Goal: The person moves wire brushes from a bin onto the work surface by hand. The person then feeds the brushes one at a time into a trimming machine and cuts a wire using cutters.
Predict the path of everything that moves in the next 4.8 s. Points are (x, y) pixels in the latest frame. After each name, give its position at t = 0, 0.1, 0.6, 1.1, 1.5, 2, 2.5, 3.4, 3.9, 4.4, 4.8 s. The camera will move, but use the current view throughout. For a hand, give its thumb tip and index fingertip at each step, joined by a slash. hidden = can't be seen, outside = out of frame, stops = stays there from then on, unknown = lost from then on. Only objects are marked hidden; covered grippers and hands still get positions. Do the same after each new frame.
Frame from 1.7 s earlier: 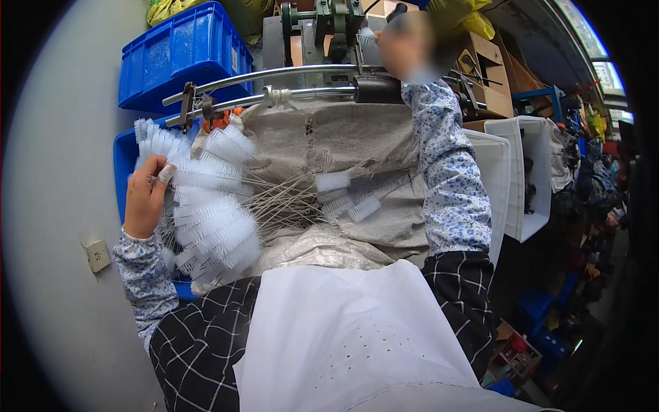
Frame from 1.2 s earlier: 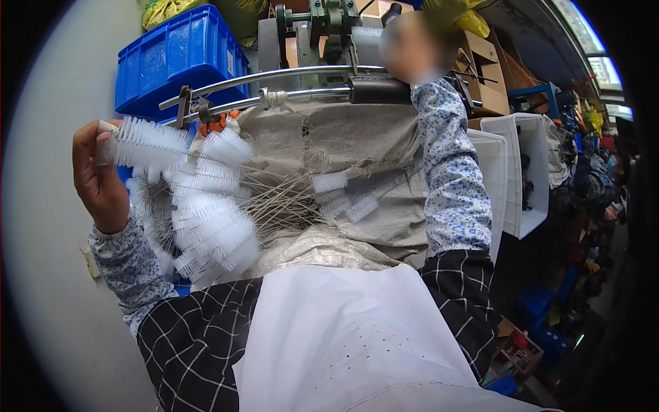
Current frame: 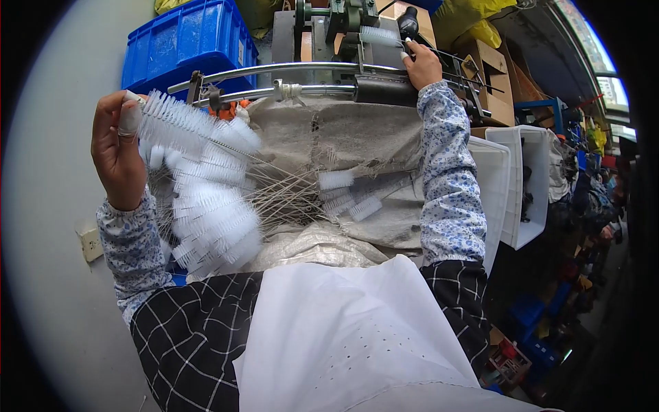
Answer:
white bristle wire brush: (380, 36) (385, 36) (393, 38) (409, 47) (336, 187) stops
white bristle wire brush: (180, 124) (190, 115) (260, 109) (255, 123) (316, 145) (380, 42) (379, 42) (379, 41) (380, 41) (380, 39) (379, 35)
white bristle wire brush: hidden hidden hidden hidden hidden hidden hidden (192, 149) (202, 150) (211, 152) (226, 151)
left hand: (132, 110)/(139, 96) (143, 103)/(149, 88) (218, 89)/(226, 88) (214, 96)/(219, 95) (292, 138)/(287, 128) (198, 167)/(194, 159) (206, 162)/(203, 156) (158, 149)/(157, 141) (167, 147)/(166, 140) (175, 148)/(175, 140) (200, 148)/(200, 141)
right hand: (403, 54)/(407, 41) (412, 50)/(415, 42) (441, 71)/(436, 62) (454, 73)/(449, 68) (337, 140)/(319, 144) (393, 49)/(387, 38) (393, 48)/(388, 36) (392, 49)/(386, 37) (390, 46)/(386, 36) (388, 42)/(386, 34) (383, 33)/(389, 27)

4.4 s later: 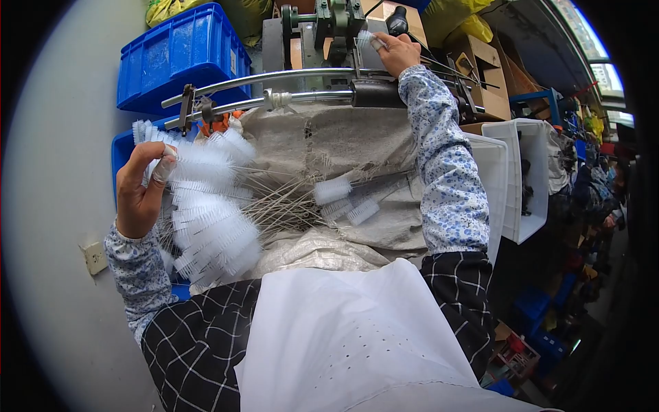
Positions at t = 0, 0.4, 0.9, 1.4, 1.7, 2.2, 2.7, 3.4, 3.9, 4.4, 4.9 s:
white bristle wire brush: (204, 165) (219, 163) (218, 168) hidden hidden hidden hidden hidden hidden hidden hidden
left hand: (169, 162)/(168, 155) (194, 161)/(193, 155) (190, 163)/(189, 158) (297, 189)/(331, 167) (463, 322)/(487, 327) (380, 267)/(402, 255) (311, 204)/(323, 166) (294, 215)/(328, 182) (296, 218)/(326, 176) (242, 224)/(246, 193) (205, 236)/(194, 227)
right hand: (376, 44)/(373, 35) (371, 35)/(377, 29) (373, 41)/(370, 30) (443, 49)/(454, 45) (524, 83)/(520, 80) (483, 251)/(481, 247) (370, 260)/(367, 259) (409, 249)/(425, 230) (395, 258)/(392, 251) (431, 93)/(436, 82) (397, 56)/(402, 44)

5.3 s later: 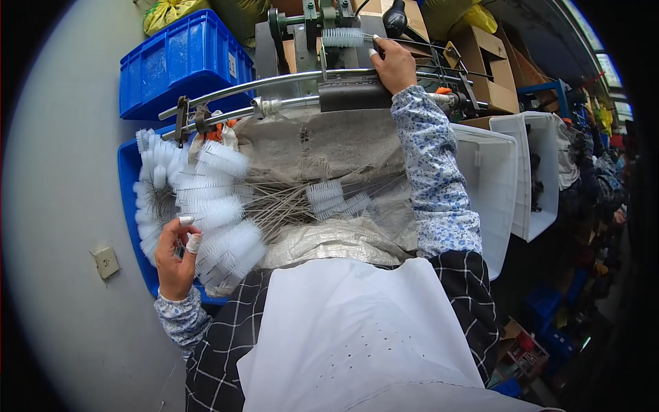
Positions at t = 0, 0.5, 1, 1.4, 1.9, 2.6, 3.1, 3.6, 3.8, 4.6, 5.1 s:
white bristle wire brush: (343, 38) (310, 39) (367, 36) (371, 40) (392, 44) (323, 194) stops
white bristle wire brush: (217, 213) (217, 211) (140, 203) (234, 182) (248, 190) (362, 40) stops
white bristle wire brush: hidden hidden hidden hidden hidden hidden (227, 224) (184, 213) (187, 213) (201, 212) (196, 210)
sliding machine carriage with black sleeve: (354, 95) (318, 99) (380, 95) (376, 96) (376, 96) (376, 96) (376, 96) (376, 96) (376, 96) (376, 96) (371, 96)
left hand: (200, 234)/(190, 220) (194, 219)/(186, 206) (101, 216)/(80, 204) (194, 177)/(176, 145) (211, 182)/(200, 149) (222, 264)/(220, 241) (208, 235)/(199, 230) (132, 230)/(130, 217) (134, 232)/(130, 216) (158, 223)/(153, 209) (150, 225)/(148, 204)
right hand: (372, 51)/(376, 39) (343, 52)/(346, 41) (399, 45)/(402, 36) (423, 52)/(417, 43) (435, 68)/(430, 59) (376, 47)/(371, 34) (372, 46)/(367, 35) (372, 44)/(362, 32) (376, 44)/(366, 33) (370, 44)/(358, 31) (387, 52)/(393, 38)

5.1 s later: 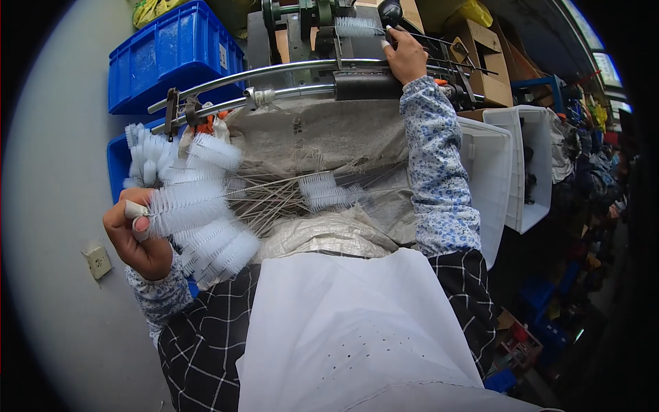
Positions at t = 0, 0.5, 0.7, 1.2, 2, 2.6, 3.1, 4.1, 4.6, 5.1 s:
white bristle wire brush: (355, 27) (325, 27) (305, 28) (371, 25) (380, 26) (320, 177) stops
white bristle wire brush: (188, 206) (179, 209) (188, 205) (179, 184) (221, 167) (313, 79) (360, 30) (356, 27) (330, 26) (326, 27)
white bristle wire brush: hidden hidden hidden hidden hidden hidden (202, 198) (166, 170) (160, 175) (191, 174)
sliding machine carriage with black sleeve: (369, 85) (335, 86) (313, 89) (379, 86) (383, 86) (383, 86) (383, 86) (370, 83) (339, 85) (335, 86)
left hand: (140, 225)/(138, 201) (115, 221)/(119, 203) (129, 213)/(132, 195) (127, 185)/(134, 171) (169, 149)/(177, 138) (201, 163)/(194, 150) (174, 198)/(171, 201) (108, 165)/(114, 147) (101, 173)/(107, 155) (141, 163)/(149, 153)
right hand: (384, 42)/(390, 28) (356, 41)/(361, 28) (337, 41)/(342, 28) (399, 33)/(403, 26) (432, 43)/(426, 35) (335, 92)/(324, 82) (379, 37)/(371, 26) (385, 42)/(390, 28) (359, 42)/(362, 29) (359, 41)/(361, 30)

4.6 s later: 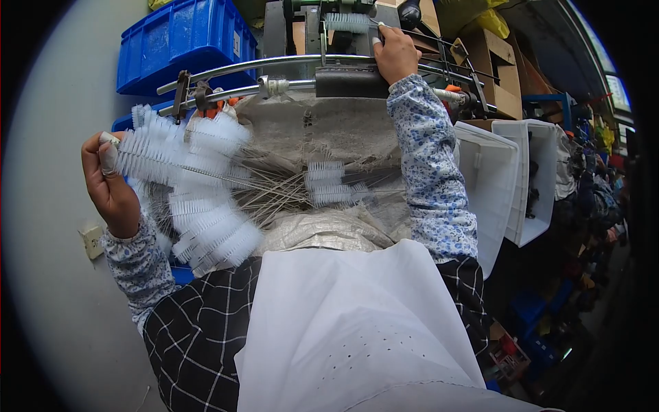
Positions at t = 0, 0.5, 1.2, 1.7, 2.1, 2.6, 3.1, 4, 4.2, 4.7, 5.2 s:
white bristle wire brush: (348, 23) (344, 23) (389, 31) (481, 68) (471, 145) (464, 161) (466, 161) (466, 153) (465, 158) (452, 169) (447, 164)
white bristle wire brush: (165, 159) (197, 159) (219, 143) hidden hidden hidden hidden hidden hidden hidden hidden
blue-handled cutters: hidden hidden hidden hidden hidden hidden hidden (445, 119) (445, 117) (486, 167) (457, 165)
sliding machine carriage with black sleeve: (352, 82) (348, 83) (398, 87) stops
left hand: (104, 152)/(112, 134) (147, 144)/(156, 135) (185, 158)/(179, 141) (301, 186)/(313, 145) (407, 202)/(406, 209) (401, 213)/(407, 230) (404, 213)/(410, 231) (395, 211)/(411, 209) (392, 215)/(406, 215) (378, 227)/(391, 232) (367, 226)/(378, 233)
right hand: (376, 41)/(380, 28) (377, 41)/(379, 29) (436, 44)/(432, 37) (488, 83)/(482, 76) (447, 174)/(441, 161) (468, 164)/(471, 140) (472, 163)/(468, 140) (454, 114)/(440, 114) (451, 113)/(445, 117) (506, 204)/(504, 191) (460, 175)/(449, 164)

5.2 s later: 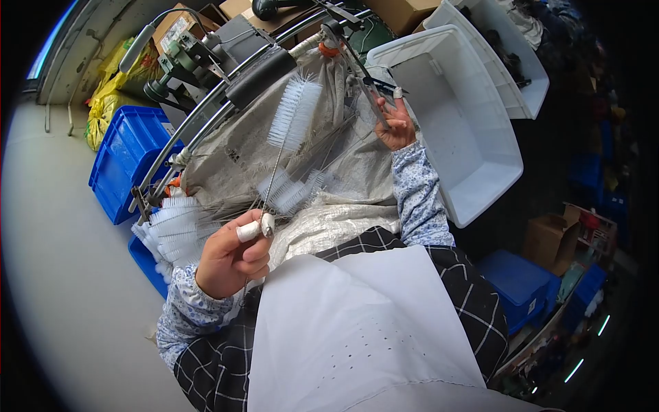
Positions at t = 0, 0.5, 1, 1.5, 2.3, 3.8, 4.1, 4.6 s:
white bristle wire brush: (295, 113) (307, 112) (301, 115) (253, 101) (244, 101) (256, 104) stops
blue-handled cutters: (383, 89) (369, 55) (456, 85) (320, 57) (282, 65) (291, 65) stops
left hand: (251, 226)/(268, 224) (261, 224)/(276, 223) (257, 224)/(271, 224) (229, 223)/(243, 219) (222, 223)/(236, 216) (228, 223)/(242, 205) stops
right hand: (398, 94)/(370, 95) (388, 55)/(370, 54) (461, 69)/(456, 68) (333, 78)/(327, 62) (291, 84)/(298, 66) (304, 83)/(311, 64) (310, 80)/(317, 62) (310, 85)/(318, 64)

